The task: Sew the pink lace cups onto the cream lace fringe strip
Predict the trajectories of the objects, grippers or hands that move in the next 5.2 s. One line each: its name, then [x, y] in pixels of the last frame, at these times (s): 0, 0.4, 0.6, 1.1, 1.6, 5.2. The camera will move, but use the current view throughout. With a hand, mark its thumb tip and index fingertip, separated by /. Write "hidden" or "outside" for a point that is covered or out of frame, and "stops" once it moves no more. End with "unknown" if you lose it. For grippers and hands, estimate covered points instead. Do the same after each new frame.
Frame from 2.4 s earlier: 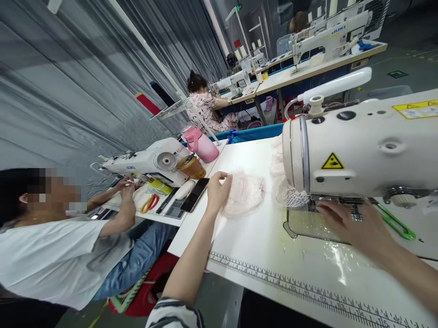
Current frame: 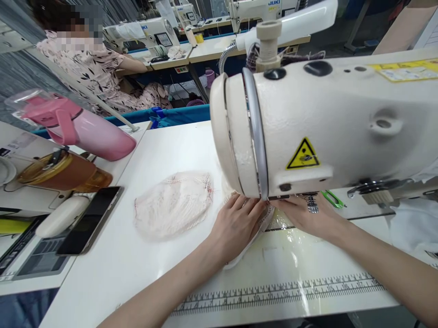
pink lace cup: [250, 228] [252, 229] [253, 218] [251, 216] [258, 214] [260, 210]
left hand: [262, 215]/[266, 203] [262, 215]/[270, 199] [262, 240]/[263, 212] [220, 241]/[238, 237] [248, 212]/[253, 220] [258, 220]/[262, 204]

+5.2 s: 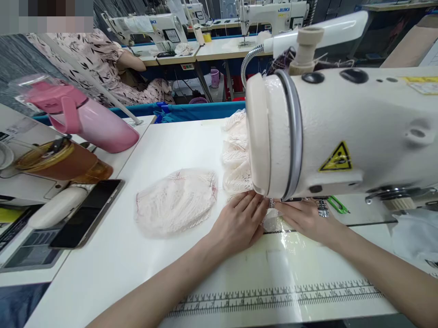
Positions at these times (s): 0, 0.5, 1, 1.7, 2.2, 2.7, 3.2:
left hand: [263, 221]/[268, 205] [262, 217]/[267, 202] [262, 213]/[266, 210] [258, 217]/[261, 217] [264, 224]/[259, 230] [259, 226]/[271, 204] [255, 224]/[270, 204]
right hand: [284, 211]/[277, 203] [285, 208]/[274, 202] [284, 209]/[270, 203] [281, 219]/[275, 221] unknown

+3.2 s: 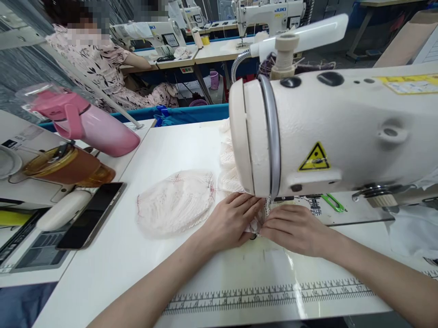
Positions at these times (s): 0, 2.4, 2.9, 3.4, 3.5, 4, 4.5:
pink lace cup: [259, 210] [259, 204] [254, 197] [253, 194] [253, 194] [251, 192] [248, 191]
left hand: [252, 224]/[266, 203] [257, 209]/[259, 211] [259, 212]/[266, 203] [260, 213]/[266, 202] [260, 212]/[266, 201] [257, 208]/[263, 201] [256, 208]/[259, 205]

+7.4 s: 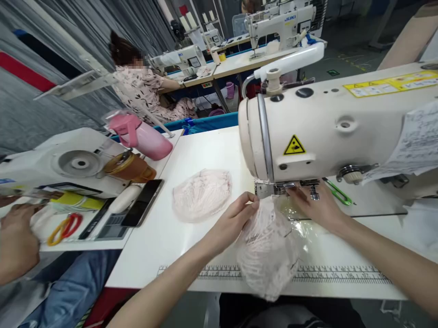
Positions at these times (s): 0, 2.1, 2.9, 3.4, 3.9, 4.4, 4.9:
pink lace cup: [268, 246] [272, 221] [270, 207] [270, 204] [270, 207] [266, 205] [267, 203]
left hand: [254, 200]/[255, 210] [274, 210]/[279, 192] [261, 226]/[262, 220] [271, 221]/[264, 227] [273, 215]/[277, 218] [266, 211]/[274, 213] [270, 217]/[278, 212]

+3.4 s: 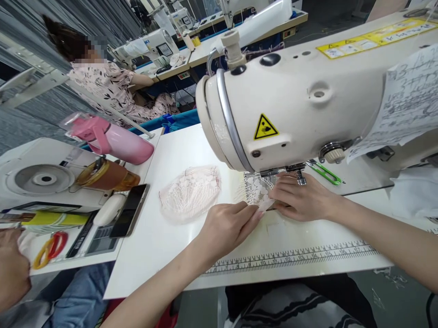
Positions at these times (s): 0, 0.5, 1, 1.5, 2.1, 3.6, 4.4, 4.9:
pink lace cup: [257, 196] [259, 199] [256, 198] [257, 196] [260, 194] [259, 190] [262, 189] [261, 187]
left hand: [260, 213]/[255, 219] [262, 206]/[268, 208] [256, 203]/[264, 204] [260, 208]/[268, 202] [262, 204]/[271, 197] [257, 199]/[264, 186] [262, 199]/[268, 185] [259, 197]/[265, 194]
right hand: [279, 201]/[277, 198] [287, 191]/[281, 203] [279, 199]/[275, 203] [276, 196]/[271, 203] [276, 190]/[277, 189] [276, 192]/[269, 191] [276, 184]/[271, 186] unknown

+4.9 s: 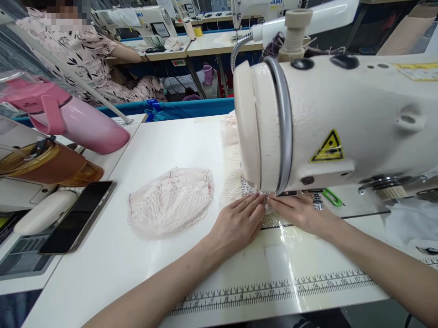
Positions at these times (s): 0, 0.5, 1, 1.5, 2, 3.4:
pink lace cup: [264, 202] [262, 201] [261, 200] [262, 200] [260, 198] [256, 194]
left hand: [262, 214]/[267, 210] [258, 212]/[269, 210] [257, 214]/[265, 200] [260, 214]/[267, 200] [263, 216]/[269, 199] [254, 211]/[261, 199]

